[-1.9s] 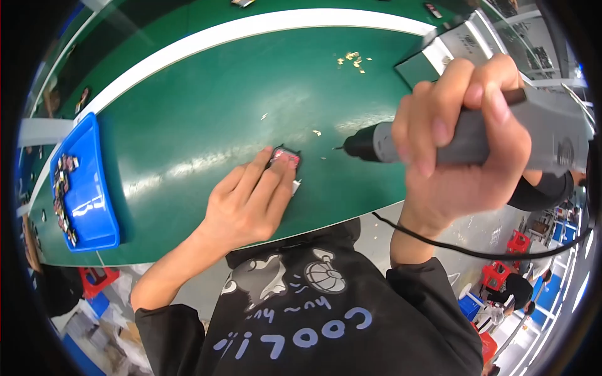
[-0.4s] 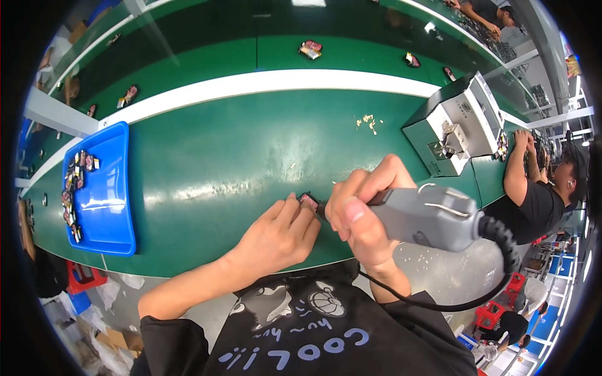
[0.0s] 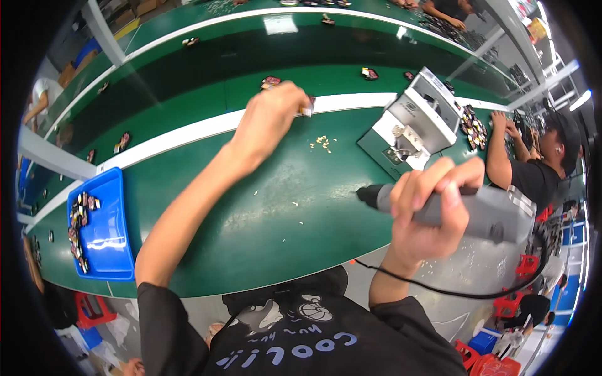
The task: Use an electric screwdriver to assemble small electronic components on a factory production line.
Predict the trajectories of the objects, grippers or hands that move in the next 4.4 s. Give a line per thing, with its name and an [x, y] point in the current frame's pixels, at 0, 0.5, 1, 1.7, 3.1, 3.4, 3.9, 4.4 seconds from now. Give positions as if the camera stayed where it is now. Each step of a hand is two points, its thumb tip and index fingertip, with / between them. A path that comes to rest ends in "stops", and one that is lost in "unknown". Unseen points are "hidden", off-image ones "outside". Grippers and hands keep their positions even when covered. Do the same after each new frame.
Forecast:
gray electric screwdriver: [451, 207] [473, 124] [418, 147] [301, 196] [298, 195] [324, 189] [453, 119] [435, 142]
small black and pink electronic module: [307, 104] [304, 58] hidden hidden hidden hidden hidden hidden
small black and pink electronic module: [272, 83] [272, 94] [221, 216] [249, 219] [245, 221] [247, 223] [279, 81] [279, 81]
left hand: [298, 108]/[303, 103] [271, 103]/[274, 85] [214, 234]/[218, 217] [252, 233]/[251, 229] [248, 245]/[250, 238] [248, 243]/[251, 233] [199, 123]/[203, 103] [94, 220]/[78, 211]
right hand: [454, 187]/[451, 184] [471, 96]/[471, 103] [415, 118]/[412, 132] [305, 170]/[292, 171] [253, 185]/[270, 178] [303, 175]/[309, 173] [452, 90]/[445, 96] [444, 112]/[439, 122]

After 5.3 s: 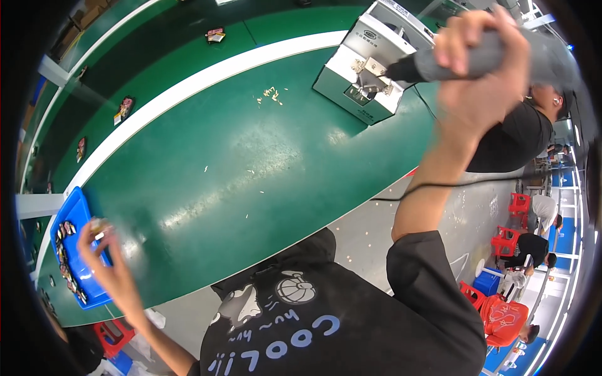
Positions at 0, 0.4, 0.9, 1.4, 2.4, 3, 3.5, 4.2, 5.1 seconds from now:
gray electric screwdriver: [480, 56] [449, 36] [459, 43] [334, 214] [201, 230] [224, 240] [511, 53] [436, 40] [210, 221]
small black and pink electronic module: [100, 228] [195, 216] [197, 229] [201, 224] [203, 224] [204, 223] [221, 48] stops
small black and pink electronic module: [124, 109] [124, 109] [124, 109] [124, 109] [124, 109] [124, 109] [167, 78] [135, 210] [196, 226]
left hand: [108, 234]/[92, 221] [205, 228]/[189, 202] [196, 250]/[195, 227] [211, 238]/[211, 221] [215, 238]/[212, 228] [217, 240]/[215, 235] [173, 74]/[172, 54] [144, 219]/[136, 207] [213, 236]/[209, 227]
right hand: [509, 26]/[486, 30] outside/[429, 8] outside/[443, 18] [412, 174]/[359, 167] [186, 204]/[184, 198] [204, 234]/[213, 215] [536, 25]/[515, 19] outside/[421, 10] [206, 179]/[193, 191]

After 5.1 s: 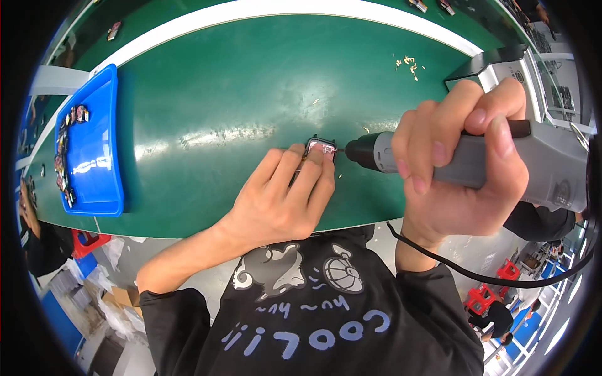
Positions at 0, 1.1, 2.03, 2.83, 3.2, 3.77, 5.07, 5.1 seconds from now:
gray electric screwdriver: [470, 160] [479, 167] [565, 126] [519, 179] [482, 177] [448, 149] [400, 120] [397, 121]
small black and pink electronic module: [321, 149] [331, 145] [408, 3] stops
small black and pink electronic module: hidden hidden outside [291, 157] [302, 147] [298, 151] [293, 154] [293, 154]
left hand: [311, 169]/[317, 156] [317, 170]/[314, 171] outside [271, 181]/[287, 151] [292, 173]/[305, 148] [295, 169]/[292, 165] [297, 180]/[295, 163] [297, 181]/[295, 163]
right hand: [513, 128]/[485, 124] [429, 134]/[442, 135] [575, 102]/[565, 106] [521, 146]/[509, 146] [495, 145]/[482, 146] [446, 114]/[432, 107] [376, 77]/[370, 82] [368, 78]/[364, 82]

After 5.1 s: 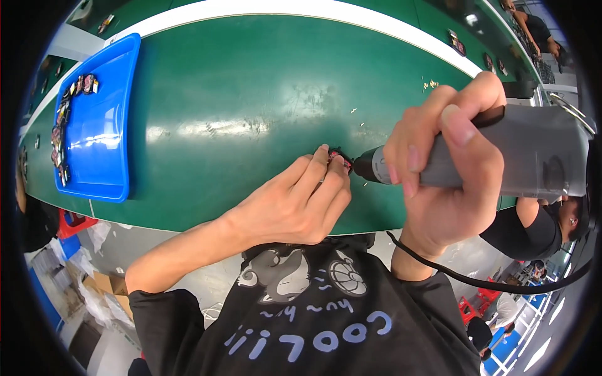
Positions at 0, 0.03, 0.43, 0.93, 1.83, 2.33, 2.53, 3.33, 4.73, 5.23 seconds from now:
gray electric screwdriver: [475, 157] [474, 157] [467, 191] [569, 195] [562, 158] [564, 162] [564, 162] [530, 198] [510, 217] [497, 221]
small black and pink electronic module: [339, 161] [338, 161] [338, 160] [398, 95] outside stops
small black and pink electronic module: hidden hidden hidden hidden hidden hidden hidden [101, 75] [66, 187] [31, 166]
left hand: [329, 185]/[330, 168] [328, 186]/[330, 169] [327, 183]/[330, 176] [328, 106]/[355, 90] [91, 114]/[81, 100] [108, 82]/[105, 60] [115, 70]/[115, 53] [101, 81]/[90, 70] [61, 196]/[50, 190] [49, 147]/[37, 147]
right hand: [465, 121]/[455, 120] [461, 120]/[451, 119] [468, 162]/[463, 160] [591, 197]/[588, 188] [576, 140]/[565, 143] [576, 143]/[568, 148] [575, 142]/[566, 143] [558, 202]/[554, 201] [558, 220]/[551, 217] [561, 224]/[555, 219]

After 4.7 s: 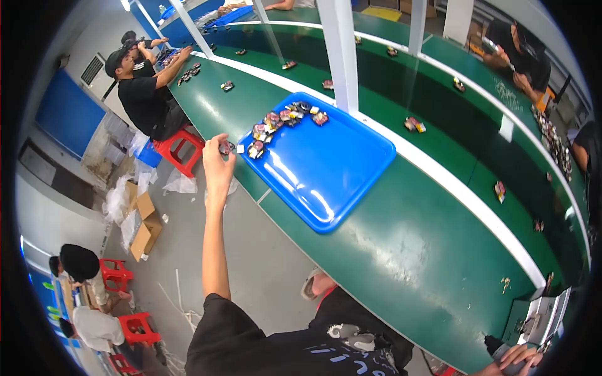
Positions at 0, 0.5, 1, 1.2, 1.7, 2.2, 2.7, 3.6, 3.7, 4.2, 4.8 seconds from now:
gray electric screwdriver: [508, 357] [502, 351] [505, 357] [504, 367] outside outside [505, 341] [498, 326] [500, 321] [502, 329] hidden
small black and pink electronic module: [229, 148] [207, 90] [207, 90] [207, 90] [207, 90] [207, 90] [207, 90] [207, 90] [207, 90] [207, 90] hidden
small black and pink electronic module: [320, 118] [320, 118] [320, 118] [319, 126] [336, 154] [451, 294] [452, 299] [451, 296] [452, 296] [453, 297] [467, 301]
left hand: [229, 152]/[226, 137] [248, 110]/[239, 94] [322, 127]/[326, 112] [321, 135]/[323, 118] [335, 168]/[342, 144] [422, 303]/[443, 295] [423, 301]/[437, 300] [427, 305]/[437, 301] [425, 305]/[437, 301] [419, 313]/[433, 305] [420, 293]/[445, 289]

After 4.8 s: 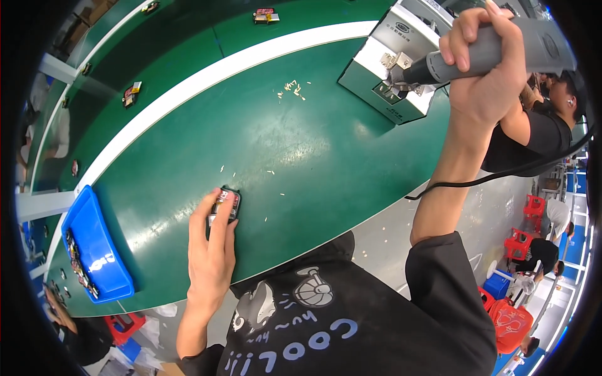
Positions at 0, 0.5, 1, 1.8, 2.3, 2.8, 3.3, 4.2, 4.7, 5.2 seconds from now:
gray electric screwdriver: [489, 55] [496, 50] [516, 63] [498, 50] [478, 39] [434, 128] [398, 121] [381, 112] [393, 133] [492, 153]
small black and pink electronic module: [265, 16] [265, 16] [286, 13] [228, 116] [258, 138] [290, 160] [290, 161] [293, 159] [293, 159] [305, 9]
small black and pink electronic module: [227, 203] [213, 61] [234, 16] [234, 16] [234, 16] [234, 16] [234, 16] [234, 16] [234, 16] hidden
left hand: [226, 225]/[229, 197] [213, 79]/[221, 45] [286, 20]/outside [223, 135]/[230, 111] [250, 156]/[259, 136] [282, 180]/[291, 162] [278, 182]/[289, 162] [287, 172]/[285, 174] [284, 186]/[283, 177] [307, 7]/outside
right hand: [505, 19]/[482, 33] [493, 15]/[487, 28] [517, 26]/[504, 39] [499, 11]/[483, 21] outside/[457, 16] [467, 89]/[440, 88] [411, 85]/[393, 91] [367, 88]/[361, 90] [344, 116]/[359, 118] [517, 140]/[507, 136]

